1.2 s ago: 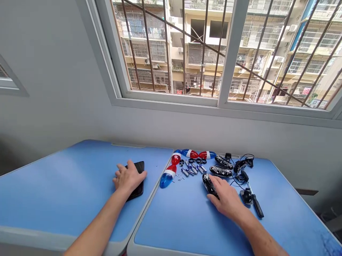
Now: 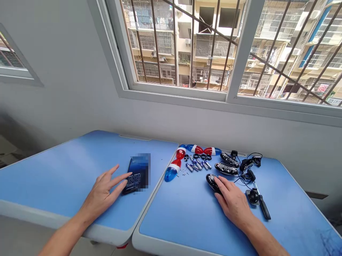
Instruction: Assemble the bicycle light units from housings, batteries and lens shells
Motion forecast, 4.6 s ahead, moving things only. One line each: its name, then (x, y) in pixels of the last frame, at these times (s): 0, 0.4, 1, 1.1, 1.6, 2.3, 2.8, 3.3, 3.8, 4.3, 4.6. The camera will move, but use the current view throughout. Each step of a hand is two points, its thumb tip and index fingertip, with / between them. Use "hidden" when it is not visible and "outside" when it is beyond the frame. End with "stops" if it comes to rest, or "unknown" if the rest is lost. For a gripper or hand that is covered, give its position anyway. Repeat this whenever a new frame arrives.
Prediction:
left hand: (123, 180)/(131, 174) (131, 185)/(138, 180) (120, 181)/(130, 174) (121, 185)/(131, 176) (126, 182)/(130, 173) (121, 183)/(130, 176) (124, 185)/(130, 175) (124, 185)/(132, 176) (135, 179)/(138, 172) (133, 182)/(137, 175) (129, 184)/(136, 177)

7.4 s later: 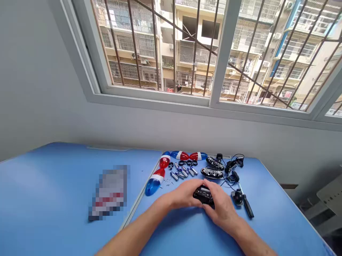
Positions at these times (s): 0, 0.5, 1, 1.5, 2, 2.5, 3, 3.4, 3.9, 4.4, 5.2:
black oval light housing: (204, 196) (201, 195) (199, 196) (201, 198) (198, 197) (200, 196) (200, 199) (202, 204) stops
left hand: (202, 207)/(210, 188) (194, 205)/(203, 185) (192, 205)/(201, 178) (202, 215)/(202, 173) (194, 213)/(202, 171) (196, 213)/(203, 173) (195, 213)/(204, 187) (202, 219)/(201, 196) (205, 222)/(210, 186) (205, 222)/(206, 177) (204, 222)/(206, 180)
right hand: (209, 204)/(205, 181) (209, 207)/(203, 187) (204, 211)/(201, 189) (199, 211)/(203, 186) (202, 219)/(199, 187) (206, 208)/(200, 188) (201, 214)/(198, 191) (200, 200)/(197, 196) (201, 191)/(200, 198) (203, 186)/(201, 196) (203, 191)/(199, 195)

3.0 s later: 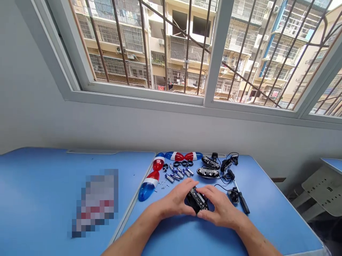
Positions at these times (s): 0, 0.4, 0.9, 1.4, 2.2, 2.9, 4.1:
black oval light housing: (197, 201) (199, 205) (201, 208) (202, 207) (200, 207) (202, 208) (200, 205)
left hand: (193, 215)/(201, 187) (200, 221)/(198, 197) (203, 224)/(207, 187) (203, 224)/(202, 178) (201, 223)/(202, 180) (203, 225)/(204, 180) (202, 224)/(200, 177)
right hand: (199, 215)/(194, 192) (197, 202)/(194, 197) (198, 192)/(197, 199) (200, 187)/(198, 197) (200, 193)/(196, 196) (199, 189)/(197, 198) (200, 190)/(197, 196)

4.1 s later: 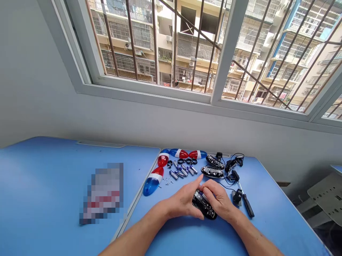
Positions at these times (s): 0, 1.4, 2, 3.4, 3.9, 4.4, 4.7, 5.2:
black oval light housing: (204, 204) (206, 209) (207, 210) (201, 198) (199, 200) (193, 206) (187, 209) (187, 201)
blue and silver battery: hidden hidden hidden (212, 181) (212, 182) (212, 182) (214, 177) (202, 177)
left hand: (205, 222)/(205, 176) (207, 226)/(208, 177) (208, 228)/(209, 176) (201, 214)/(201, 195) (201, 213)/(197, 199) (193, 218)/(191, 206) (187, 220)/(191, 203) (186, 213)/(188, 199)
right hand: (204, 188)/(200, 195) (203, 187)/(201, 196) (203, 187)/(204, 197) (214, 179)/(218, 182) (214, 183)/(211, 179) (213, 184)/(211, 180) (218, 181)/(215, 177) (204, 180)/(202, 181)

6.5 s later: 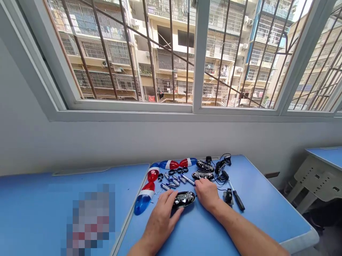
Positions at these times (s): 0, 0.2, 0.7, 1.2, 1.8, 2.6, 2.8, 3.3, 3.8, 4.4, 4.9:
black oval light housing: (183, 199) (185, 199) (185, 199) (191, 195) (194, 191) (193, 188) (193, 188) (192, 185) stops
left hand: (177, 206)/(180, 193) (177, 205)/(181, 192) (177, 207)/(180, 213) (186, 199)/(186, 209) (185, 199)/(189, 195) (185, 194)/(189, 184) (184, 197)/(189, 184) (178, 194)/(184, 182) (191, 209)/(192, 186) (183, 206)/(187, 188) (183, 196)/(189, 180)
right hand: (197, 186)/(196, 188) (199, 186)/(196, 188) (197, 195)/(195, 197) (203, 192)/(201, 195) (204, 184)/(202, 186) (200, 194)/(197, 186) (201, 194)/(197, 187) (200, 191)/(195, 178) (200, 198)/(193, 182) (192, 203)/(190, 181) (202, 186)/(198, 171)

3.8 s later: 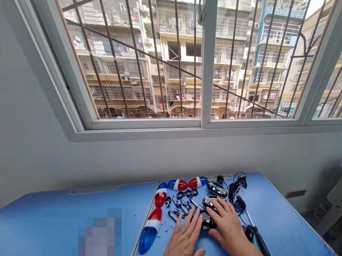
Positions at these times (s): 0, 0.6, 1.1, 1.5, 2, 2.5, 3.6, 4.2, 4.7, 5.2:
black oval light housing: (204, 220) (204, 220) (204, 220) (207, 216) (205, 229) (209, 227) (227, 220) stops
left hand: (203, 246)/(204, 216) (194, 237)/(198, 216) (193, 227)/(200, 209) (196, 221)/(208, 209) (190, 237)/(196, 217) (198, 236)/(201, 221) (207, 234)/(213, 234) (211, 253)/outside outside outside
right hand: (213, 230)/(204, 208) (205, 237)/(201, 208) (216, 220)/(211, 199) (258, 222)/(250, 209) (242, 200)/(240, 196) (245, 198)/(241, 198) (252, 192)/(248, 190) (252, 197)/(250, 192) (251, 200)/(250, 195) (231, 220)/(224, 202)

